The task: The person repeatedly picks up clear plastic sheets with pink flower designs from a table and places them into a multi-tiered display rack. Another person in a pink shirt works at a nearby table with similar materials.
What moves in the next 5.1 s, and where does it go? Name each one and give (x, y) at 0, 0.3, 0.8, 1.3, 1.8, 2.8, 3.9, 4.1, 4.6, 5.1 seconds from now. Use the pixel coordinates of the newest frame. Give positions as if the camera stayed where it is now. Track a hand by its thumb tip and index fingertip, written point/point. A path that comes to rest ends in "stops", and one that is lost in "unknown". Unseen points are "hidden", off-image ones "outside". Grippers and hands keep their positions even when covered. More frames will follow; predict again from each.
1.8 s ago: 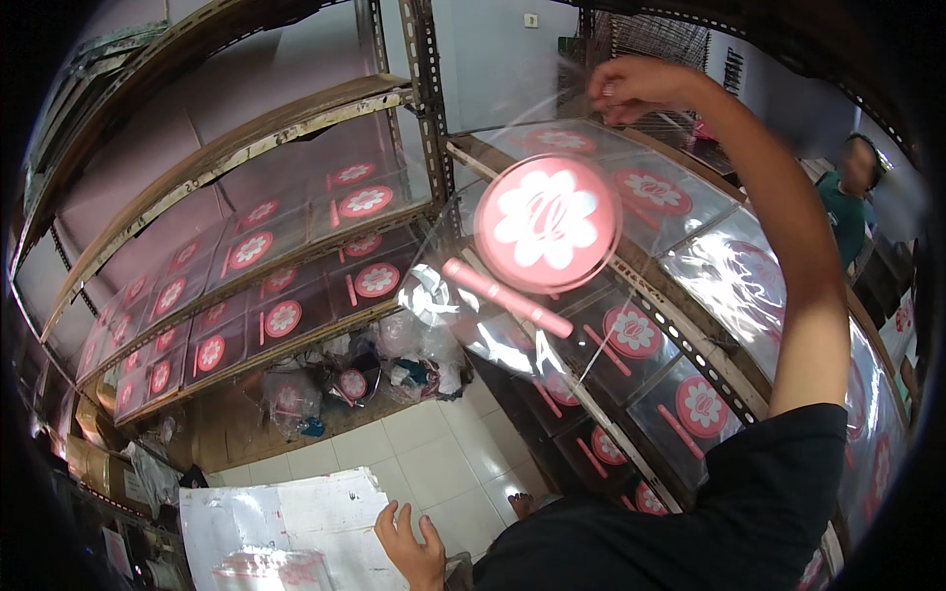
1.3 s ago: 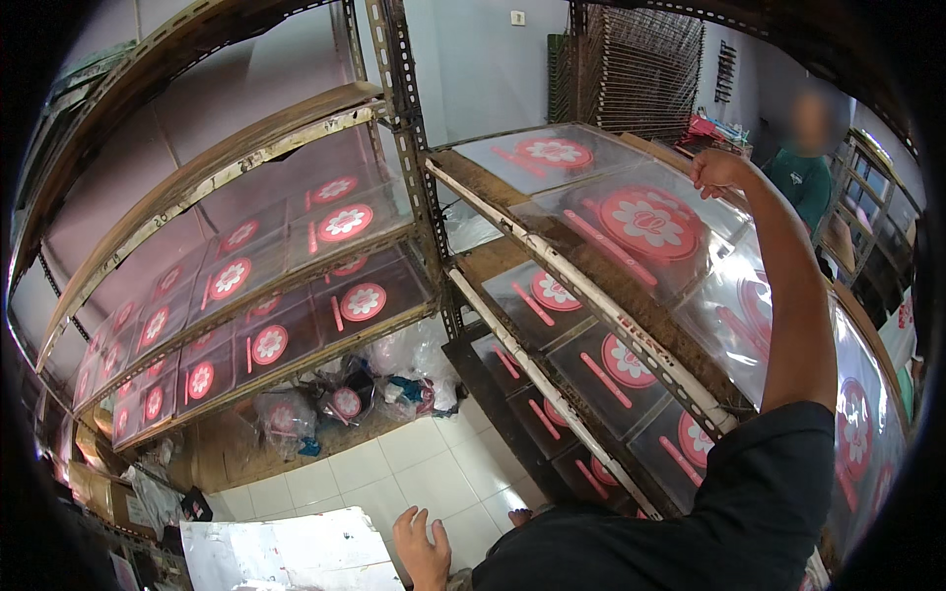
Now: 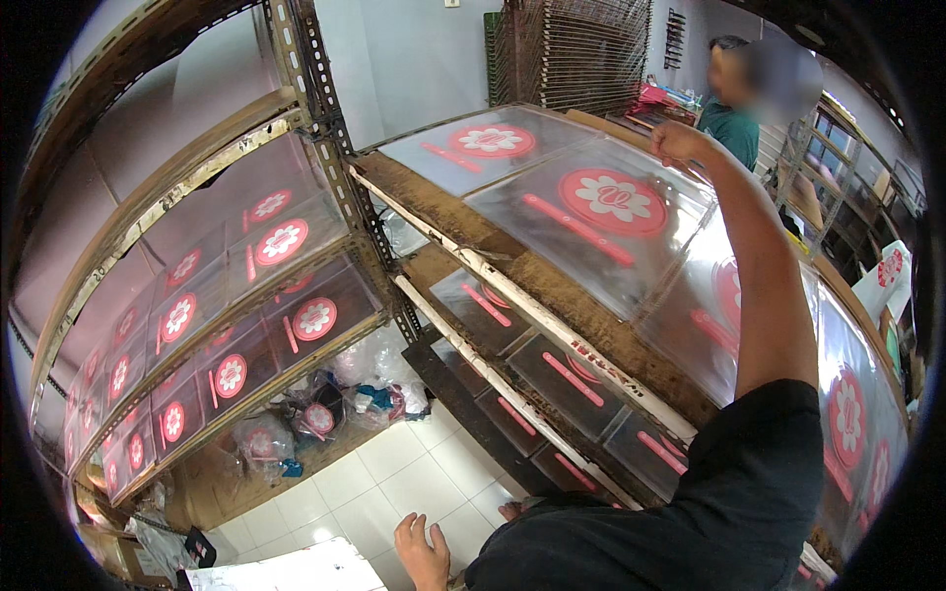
left hand: (436, 527)/(423, 515) (438, 526)/(426, 516) (438, 529)/(427, 518) (454, 560)/(440, 551) outside outside outside outside outside outside
right hand: (663, 154)/(659, 156) (664, 148)/(658, 151) (664, 137)/(663, 139) (523, 89)/(519, 89) outside (564, 544)/(564, 544) outside outside outside (785, 198)/(750, 173)

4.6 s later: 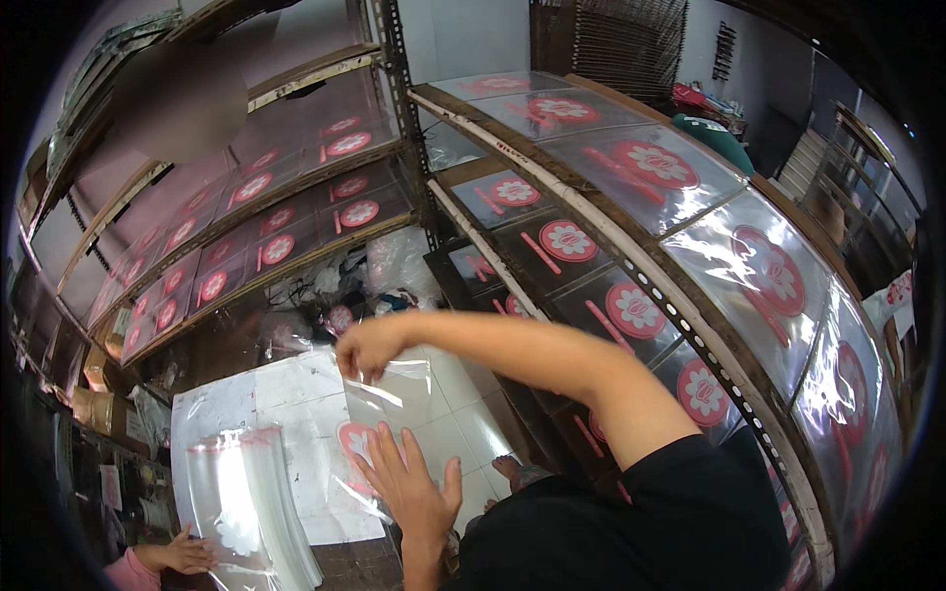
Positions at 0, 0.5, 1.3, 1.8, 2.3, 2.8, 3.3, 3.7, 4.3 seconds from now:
clear plastic sheet with pink flower: (377, 440) (509, 176) (641, 172) stops
left hand: (452, 463)/(406, 433) (444, 451)/(426, 434) (483, 448)/(472, 435) (482, 453)/(471, 441) (483, 456)/(473, 443) (484, 461)/(473, 448) (486, 462)/(476, 449) (486, 471)/(475, 457) (447, 578)/(425, 569)
right hand: (362, 375)/(347, 379) (597, 58)/(580, 54) (705, 151)/(703, 143) (708, 146)/(702, 143) (706, 148)/(699, 148) (706, 144)/(699, 146) (705, 128)/(706, 133) (615, 90)/(611, 88) (341, 488)/(321, 483)

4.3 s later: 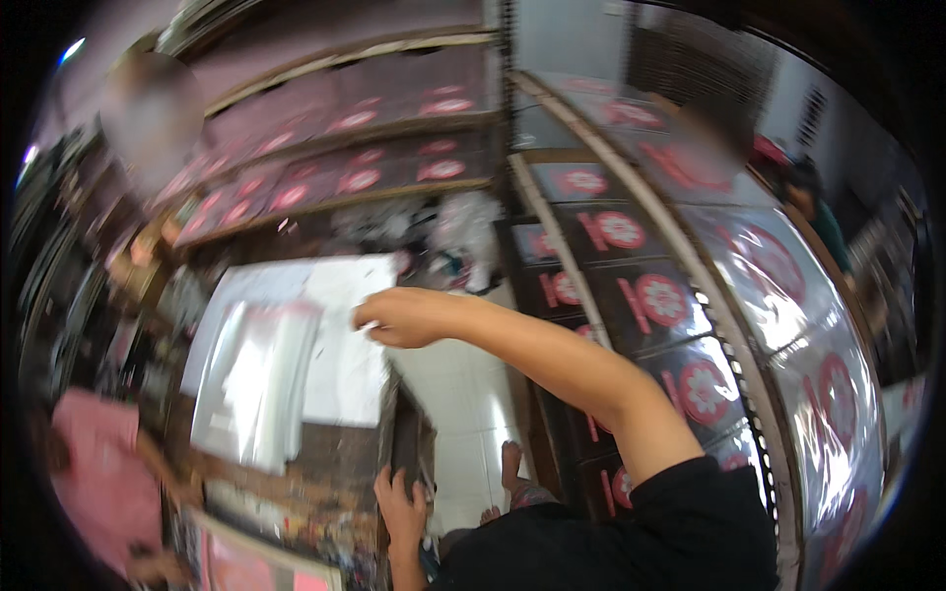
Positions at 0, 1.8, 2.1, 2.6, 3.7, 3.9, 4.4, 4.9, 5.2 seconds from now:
clear plastic sheet with pink flower: hidden (262, 466) (286, 451) (388, 452) (749, 276) (758, 282) stops
left hand: (417, 486)/(402, 471) (292, 452)/(274, 435) (335, 441)/(319, 420) (452, 451)/(437, 420) (495, 471)/(489, 457) (495, 483)/(489, 473) (480, 501)/(473, 502) stops
right hand: (374, 334)/(359, 327) (563, 482)/(564, 483) (516, 462)/(512, 457) (425, 396)/(417, 395) (818, 254)/(813, 249) (820, 263)/(815, 259) (826, 265)/(819, 256) (818, 261)/(815, 259) (817, 260)/(813, 257)

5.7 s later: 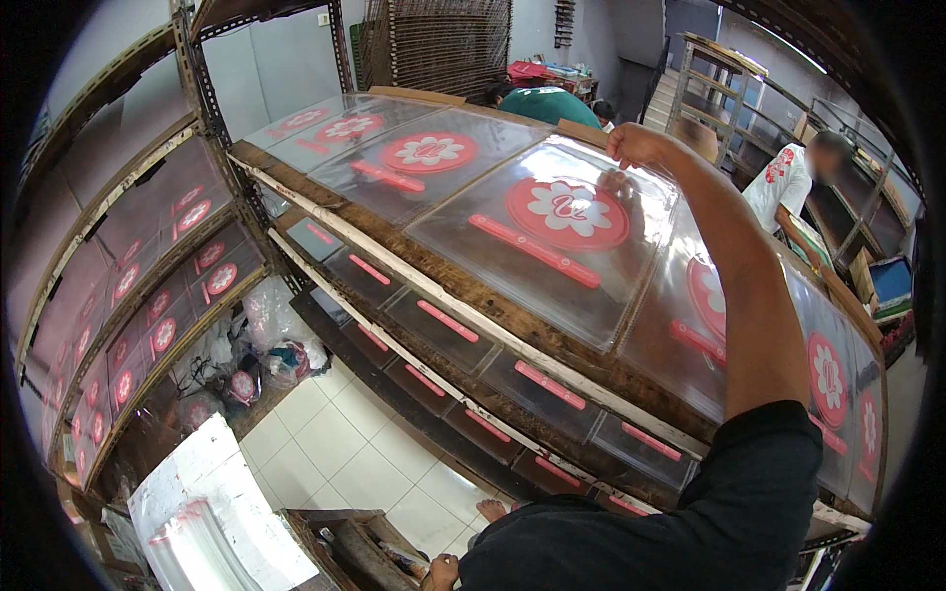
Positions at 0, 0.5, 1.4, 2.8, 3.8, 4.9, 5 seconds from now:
clear plastic sheet with pink flower: hidden hidden hidden hidden outside (499, 532) (560, 456)
left hand: (456, 553)/(451, 553) (451, 546)/(445, 545) (381, 578)/(352, 574) outside outside/(292, 579) outside (459, 584)/(431, 574)
right hand: (618, 156)/(612, 157) (566, 112)/(562, 112) (297, 565)/(284, 560) (507, 498)/(506, 494) (357, 529)/(348, 528) (577, 334)/(505, 319) (717, 211)/(659, 194)

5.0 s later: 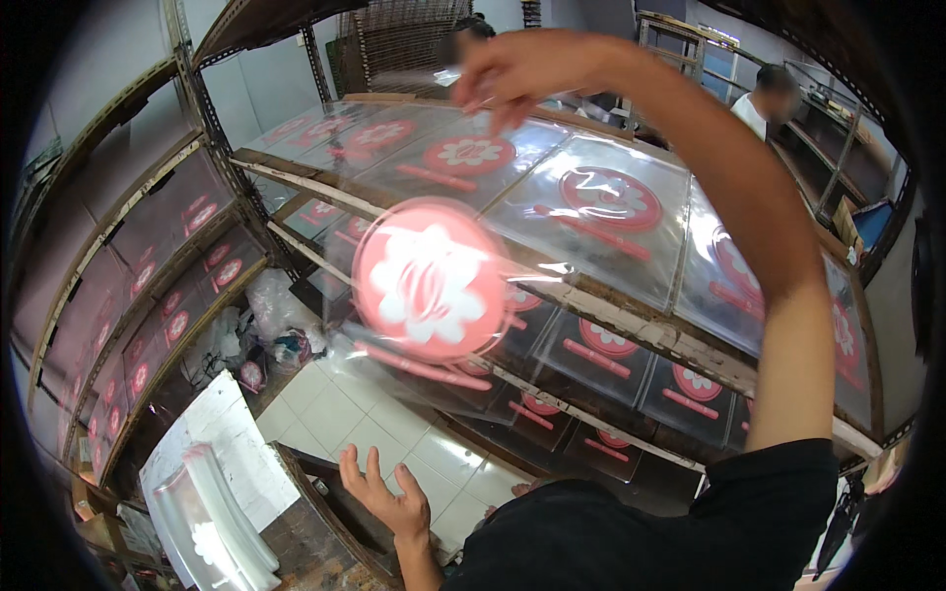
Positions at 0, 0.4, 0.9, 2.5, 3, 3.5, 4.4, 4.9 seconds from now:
clear plastic sheet with pink flower: (432, 287) (566, 238) (599, 223) (603, 222) (606, 223) (605, 222) (597, 205) (597, 205)
left hand: (400, 469)/(374, 453) (457, 491)/(447, 486) (476, 538)/(468, 540) (477, 528)/(471, 530) unknown
right hand: (492, 104)/(462, 108) (642, 142)/(628, 143) (647, 154)/(636, 151) (640, 142)/(634, 146) (639, 151)/(633, 151) (637, 151)/(633, 151) (182, 455)/(158, 452) (415, 450)/(420, 454)

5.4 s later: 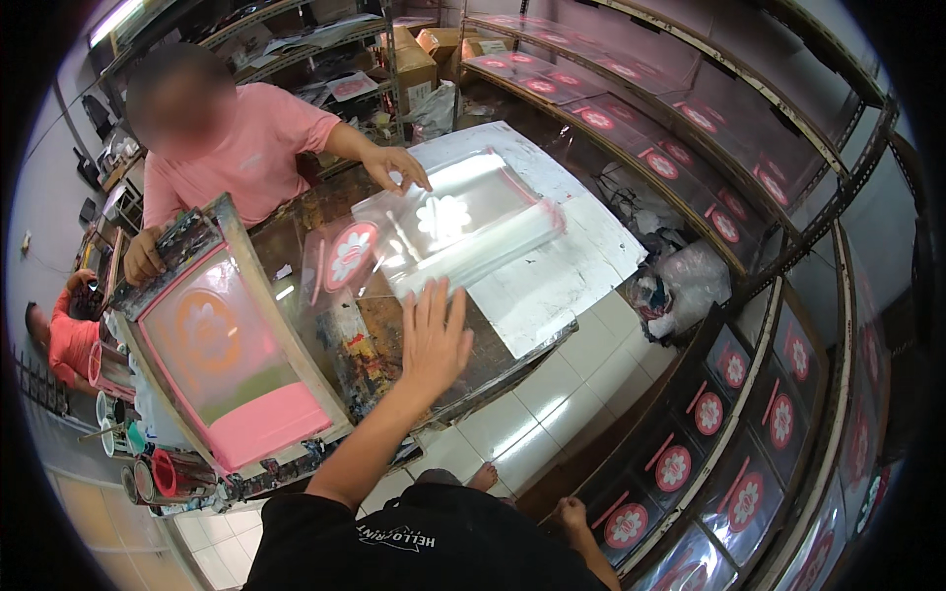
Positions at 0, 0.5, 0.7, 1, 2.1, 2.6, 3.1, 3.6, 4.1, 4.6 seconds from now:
clear plastic sheet with pink flower: (349, 256) (425, 286) (481, 335) (515, 433) hidden hidden hidden hidden hidden hidden
left hand: (464, 332)/(460, 290) (488, 314)/(494, 287) (527, 391)/(544, 366) (531, 485)/(560, 467) (487, 565)/(505, 556) (421, 514)/(425, 503) (417, 518)/(418, 507) (413, 518)/(414, 507) (414, 515)/(414, 505) (441, 520)/(444, 511)
right hand: (559, 497)/(558, 501) (566, 445)/(562, 440) (603, 402)/(589, 377) (593, 449)/(589, 434) unknown

